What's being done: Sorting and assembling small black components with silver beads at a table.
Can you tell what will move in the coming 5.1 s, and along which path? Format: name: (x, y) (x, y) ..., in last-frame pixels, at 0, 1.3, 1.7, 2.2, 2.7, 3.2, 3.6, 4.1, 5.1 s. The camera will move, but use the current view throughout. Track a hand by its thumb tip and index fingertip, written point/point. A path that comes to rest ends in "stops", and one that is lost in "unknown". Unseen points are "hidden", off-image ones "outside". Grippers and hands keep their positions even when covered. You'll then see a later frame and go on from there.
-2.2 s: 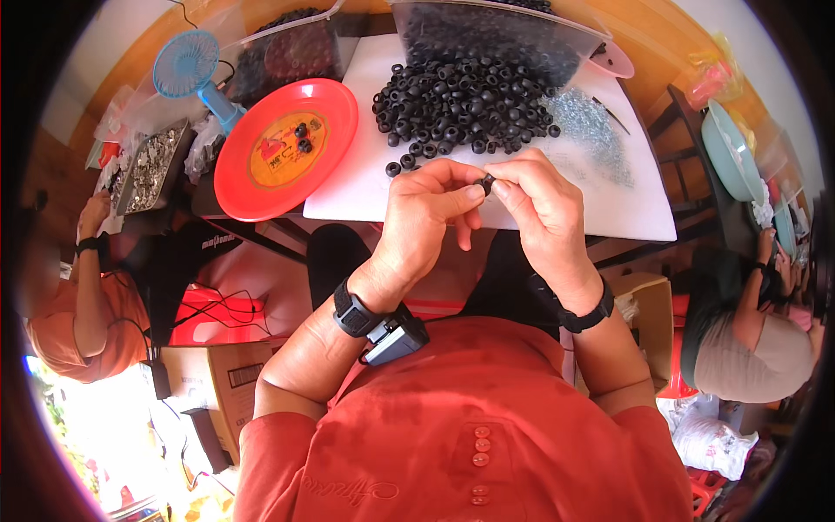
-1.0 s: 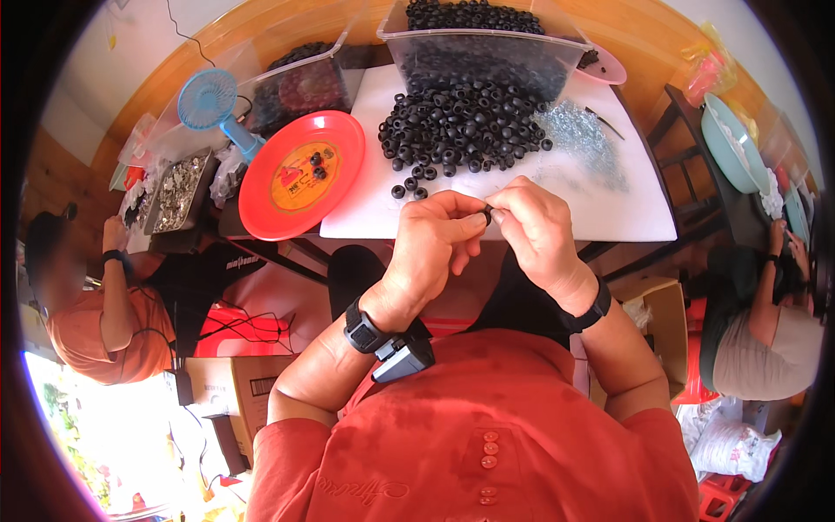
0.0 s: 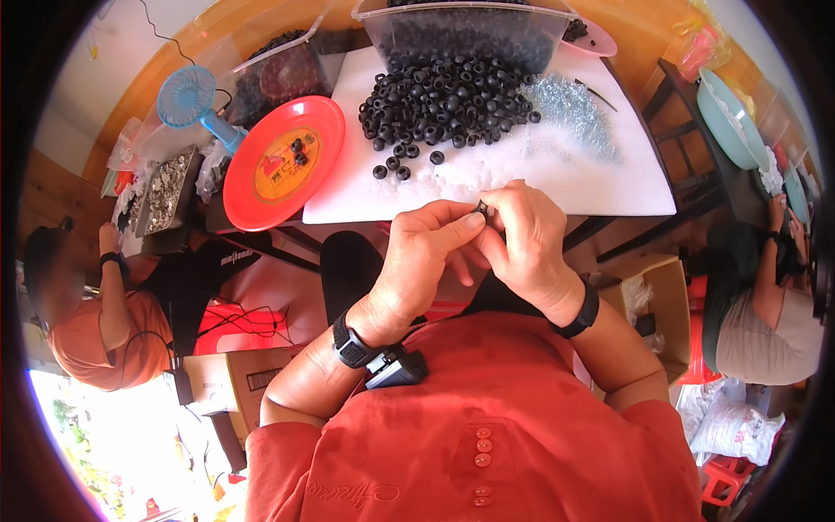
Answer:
black hollow plastic ball: (483, 210) (475, 195) hidden hidden hidden hidden hidden hidden (466, 180)
left hand: (474, 215)/(481, 219) (466, 191)/(476, 197) (406, 151)/(423, 162) (433, 134)/(448, 146) (428, 158)/(446, 155) (439, 128)/(462, 137) (427, 129)/(452, 132) (436, 140)/(447, 156) (453, 180)/(472, 180)
right hand: (481, 217)/(488, 202) (473, 202)/(491, 195) (433, 191)/(447, 178) (447, 157)/(464, 155) (449, 157)/(458, 159) (466, 158)/(487, 152) (457, 158)/(480, 152) (442, 166)/(465, 152) (466, 188)/(483, 175)

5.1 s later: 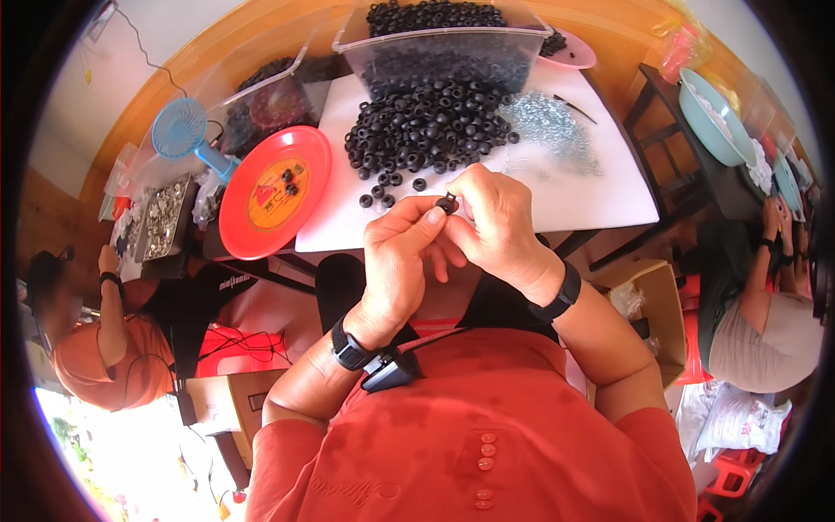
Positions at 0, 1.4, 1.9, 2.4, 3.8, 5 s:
black hollow plastic ball: (446, 205) (440, 207) (440, 209) (440, 209) hidden (247, 218)
left hand: (434, 206)/(453, 204) (432, 203)/(442, 199) (432, 209)/(438, 203) (430, 207)/(438, 204) (457, 238)/(468, 252) (485, 172)/(482, 165)
right hand: (447, 212)/(462, 200) (444, 193)/(446, 195) (455, 199)/(448, 197) (463, 205)/(455, 199) (454, 244)/(475, 246) (525, 179)/(532, 178)

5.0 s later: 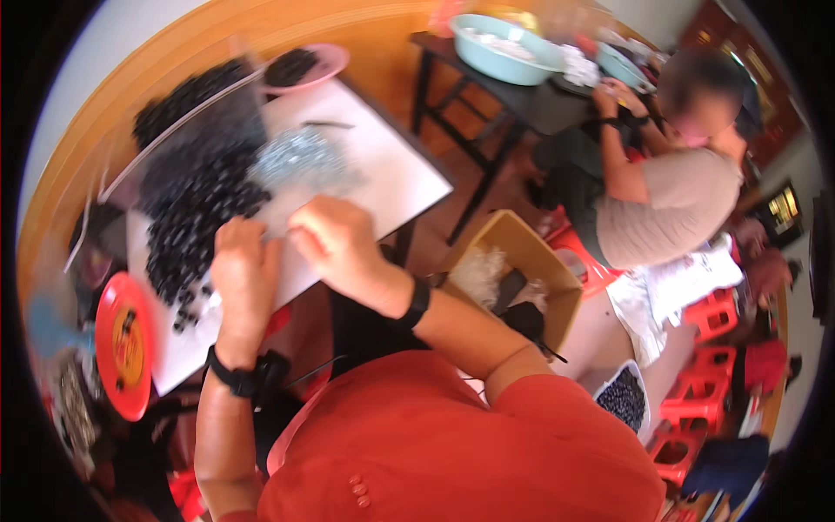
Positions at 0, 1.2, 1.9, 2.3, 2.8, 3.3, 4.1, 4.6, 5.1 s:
black hollow plastic ball: (198, 311) (198, 311) (198, 311) (198, 311) (198, 311) (198, 311) (198, 311) (218, 307) (239, 302)
small silver spring: hidden hidden (250, 254) (255, 250) (267, 224) (268, 241) (269, 256) (260, 283) (267, 271)
left hand: (267, 238)/(260, 233) (265, 264)/(265, 261) (247, 263)/(243, 248) (258, 267)/(248, 248) (277, 279)/(270, 272) (268, 265)/(257, 259) (258, 262)/(268, 265) (218, 316)/(214, 312) (202, 312)/(194, 298)
right hand: (299, 229)/(301, 226) (304, 231)/(308, 231) (251, 245)/(252, 242) (258, 246)/(251, 238) (271, 222)/(264, 211) (273, 238)/(264, 222) (275, 258)/(269, 251) (267, 283)/(267, 274) (274, 270)/(274, 263)

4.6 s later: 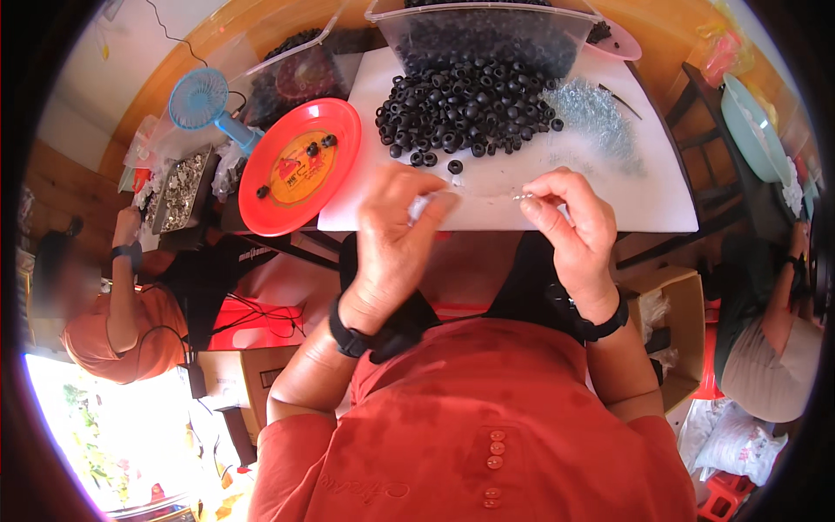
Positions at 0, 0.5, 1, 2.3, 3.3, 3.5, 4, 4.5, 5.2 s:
black hollow plastic ball: (448, 190) (474, 199) (499, 208) (485, 186) (478, 183) (478, 184) (478, 184) (468, 176) (475, 168)
small black plastic plunger: hidden hidden hidden hidden hidden hidden (492, 179) (495, 169) (498, 156)
left hand: (446, 199)/(444, 192) (421, 184)/(425, 167) (491, 213)/(496, 205) (478, 186)/(484, 181) (472, 182)/(479, 177) (471, 183)/(477, 176) (471, 183)/(480, 176) (454, 175)/(470, 167) (465, 168)/(482, 161)
right hand: (528, 200)/(534, 193) (534, 193)/(537, 186) (515, 202)/(519, 200) (514, 149)/(508, 144) (516, 158)/(509, 154) (517, 159)/(505, 153) (518, 170)/(517, 171) (510, 180)/(508, 181) (515, 158)/(516, 156)

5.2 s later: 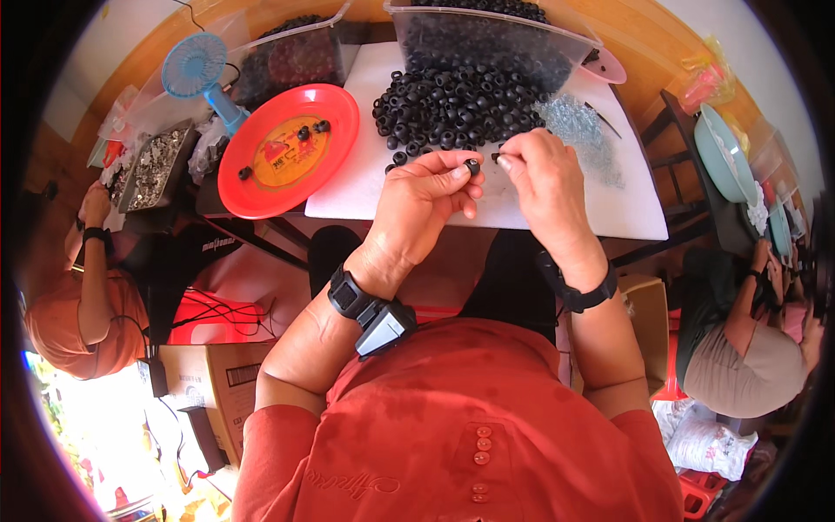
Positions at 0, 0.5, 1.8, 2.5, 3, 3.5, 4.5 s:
black hollow plastic ball: (471, 167) (476, 173) (481, 181) (483, 186) (484, 191) (489, 190) (425, 178)
small black plastic plunger: (496, 157) (481, 164) hidden (487, 180) hidden hidden hidden
left hand: (462, 166)/(478, 160) (468, 172)/(481, 168) (474, 177)/(480, 176) (478, 185)/(480, 181) (481, 186)/(481, 185) (482, 185)/(489, 191) (397, 156)/(409, 155)
right hand: (508, 161)/(510, 159) (491, 163)/(496, 163) (487, 165)/(488, 168) (504, 186)/(498, 176) (494, 200)/(500, 195) (488, 193)/(504, 190) (497, 173)/(499, 173)

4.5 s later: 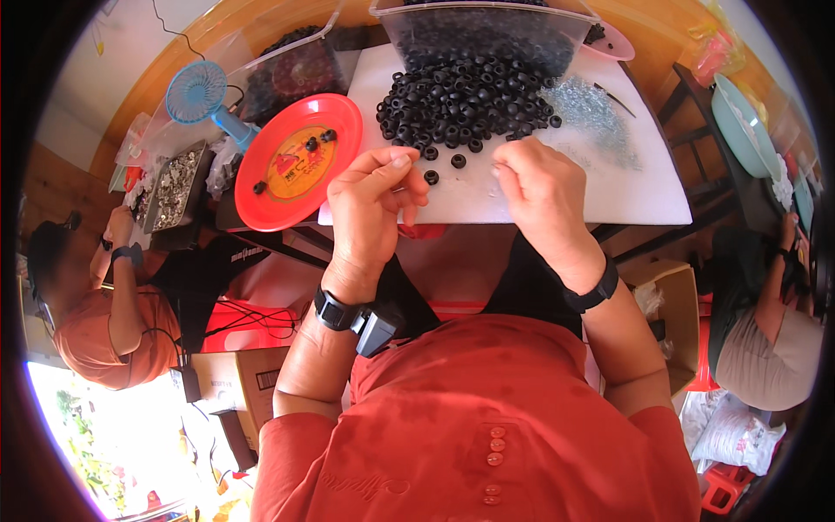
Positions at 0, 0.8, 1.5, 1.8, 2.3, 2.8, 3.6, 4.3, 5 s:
black hollow plastic ball: (458, 161) (465, 186) (464, 214) (456, 215) (472, 205) (469, 215) (484, 174) (480, 182) (476, 183)
left hand: (401, 158)/(413, 156) (444, 189)/(458, 172) (455, 210)/(463, 204) (447, 212)/(459, 203) (462, 203)/(476, 194) (461, 209)/(470, 202) (476, 175)/(486, 165) (473, 185)/(485, 175) (471, 183)/(481, 174)
right hand: (504, 166)/(506, 166) (470, 198)/(471, 181) (533, 168)/(527, 162) (513, 178)/(505, 172) (493, 183)/(496, 172) (478, 232)/(475, 214) (543, 143)/(530, 139) (538, 158)/(531, 153) (535, 149)/(535, 151)

